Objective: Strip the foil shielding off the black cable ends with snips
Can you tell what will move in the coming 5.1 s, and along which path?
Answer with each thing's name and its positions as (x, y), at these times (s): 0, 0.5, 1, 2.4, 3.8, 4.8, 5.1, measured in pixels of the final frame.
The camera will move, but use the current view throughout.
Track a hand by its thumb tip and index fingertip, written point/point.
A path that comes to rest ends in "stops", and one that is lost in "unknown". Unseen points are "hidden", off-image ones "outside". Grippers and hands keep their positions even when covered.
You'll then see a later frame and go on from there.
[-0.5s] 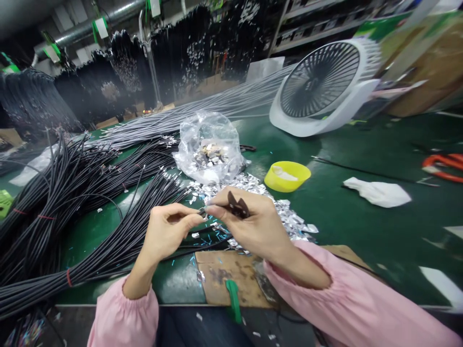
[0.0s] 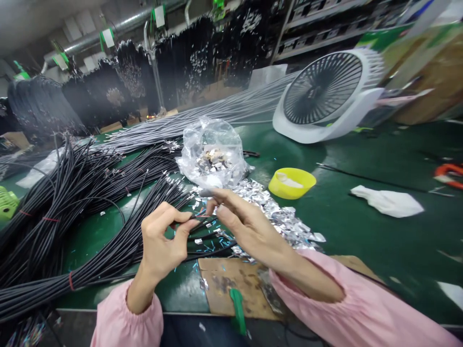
dark metal snips: (240, 219) (238, 226) (242, 222) (232, 218) (243, 215) (246, 215) (246, 202)
left hand: (192, 218)/(192, 225) (188, 216)/(187, 224) (192, 215)/(191, 217) (202, 217)/(202, 226) (204, 216)/(198, 228) (203, 210)/(197, 226) (204, 217)/(201, 230)
right hand: (208, 205)/(199, 202) (206, 213)/(194, 219) (209, 209)/(199, 215) (207, 211)/(220, 229) (216, 209)/(215, 219) (216, 209)/(217, 218) (211, 214)/(215, 219)

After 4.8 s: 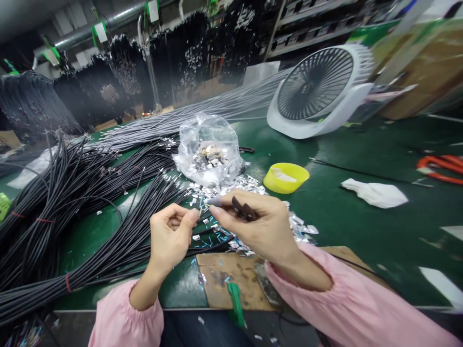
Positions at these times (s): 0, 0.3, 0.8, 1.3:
dark metal snips: (244, 210) (244, 197) (241, 202) (238, 206)
right hand: (214, 205)/(215, 214) (210, 211)/(213, 215) (208, 213)/(216, 218) (207, 220)/(214, 220)

